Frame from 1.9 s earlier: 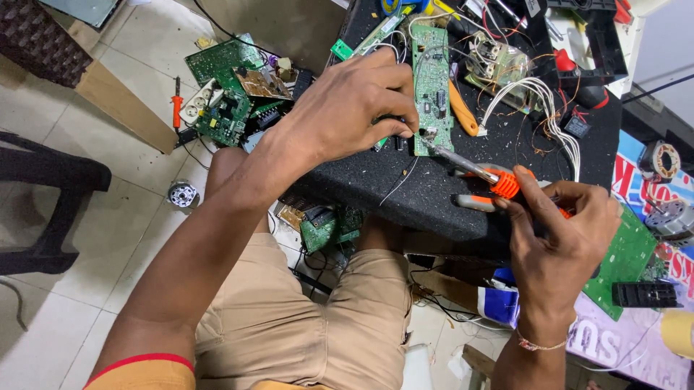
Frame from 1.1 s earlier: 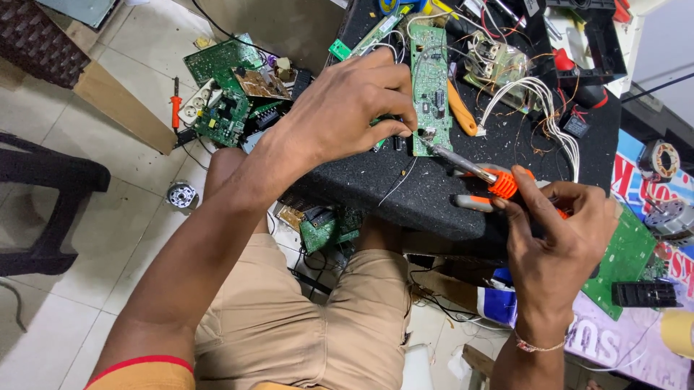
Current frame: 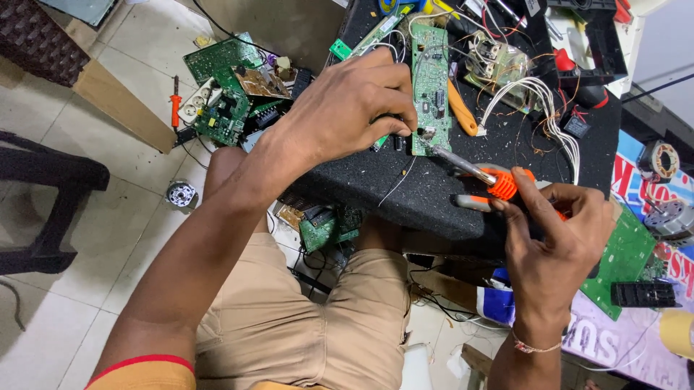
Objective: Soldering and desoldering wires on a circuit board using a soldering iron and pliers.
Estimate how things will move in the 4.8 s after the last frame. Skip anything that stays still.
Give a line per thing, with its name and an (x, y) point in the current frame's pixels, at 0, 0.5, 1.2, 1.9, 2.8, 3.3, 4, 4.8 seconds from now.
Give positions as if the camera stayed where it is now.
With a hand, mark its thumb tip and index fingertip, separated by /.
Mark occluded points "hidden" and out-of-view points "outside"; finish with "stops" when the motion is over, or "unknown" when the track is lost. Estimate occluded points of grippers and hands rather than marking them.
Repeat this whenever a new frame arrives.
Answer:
left hand: (411, 129)/(413, 125) (410, 131)/(417, 126) (409, 133)/(418, 130) (412, 133)/(412, 128) (408, 142)/(410, 135) (409, 142)/(409, 135) (409, 144)/(411, 136) (412, 138)/(407, 131)

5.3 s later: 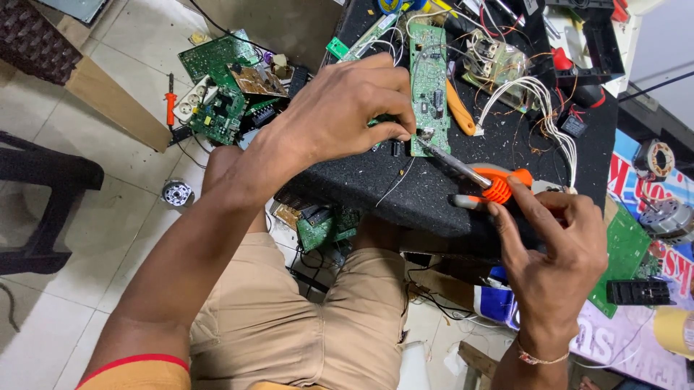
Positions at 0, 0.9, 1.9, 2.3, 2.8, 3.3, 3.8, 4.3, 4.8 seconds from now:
orange-handled soldering iron: (497, 191) (495, 201) (486, 201) stops
right hand: (496, 202)/(516, 181) (494, 211)/(512, 186) (485, 211)/(500, 188) stops

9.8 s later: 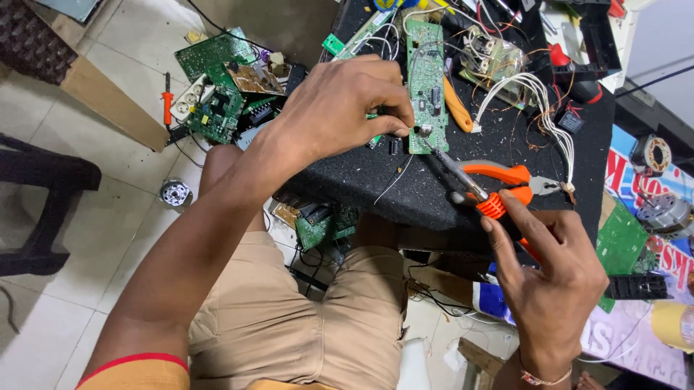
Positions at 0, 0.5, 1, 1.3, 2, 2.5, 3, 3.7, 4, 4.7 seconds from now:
orange-handled soldering iron: (492, 207) (590, 199) (629, 201) (691, 190) (639, 76) (629, 69) (623, 69) (627, 70) (626, 70) (620, 71)
left hand: (406, 129)/(406, 124) (405, 120)/(404, 113) (409, 110)/(408, 105) (409, 114)/(409, 107) (413, 115)/(412, 106) (415, 112)/(417, 108) (425, 116)/(419, 102) (445, 132)/(435, 127) (441, 134)/(437, 128) (435, 140)/(431, 131)
right hand: (490, 217)/(510, 193) (580, 204)/(618, 186) (620, 203)/(658, 190) (672, 211)/outside (628, 96)/(646, 75) (618, 84)/(638, 65) (608, 87)/(641, 72) (609, 96)/(638, 79) (606, 98)/(637, 83) (614, 102)/(625, 94)

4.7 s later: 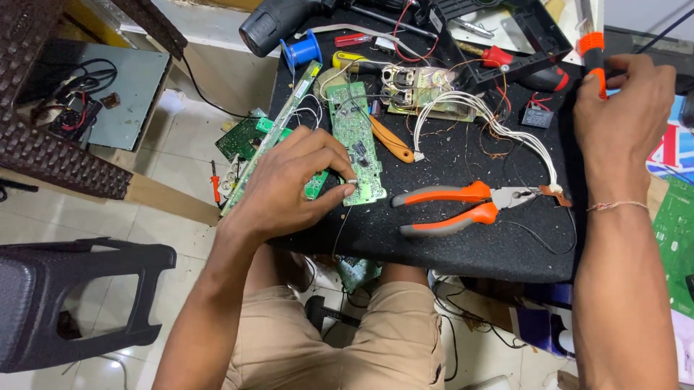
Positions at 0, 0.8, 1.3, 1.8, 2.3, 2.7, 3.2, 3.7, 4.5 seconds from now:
long green circuit board: (356, 143) (356, 142) (356, 141) (356, 141) (357, 140) (346, 126) (334, 117) (346, 123) (360, 109)
left hand: (355, 186)/(349, 179) (366, 205)/(358, 181) (363, 205)/(356, 181) (367, 203)/(357, 184) (359, 205)/(361, 162) (347, 171)/(341, 134) (319, 154)/(316, 121) (343, 176)/(343, 129) (350, 182)/(355, 153)
right hand: (600, 77)/(611, 65) (591, 85)/(612, 63) (590, 84)/(611, 63) (589, 85)/(609, 64) (590, 85)/(608, 66) (590, 84)/(607, 65) (597, 82)/(617, 61) (556, 57)/(549, 43) (387, 157)/(392, 147)

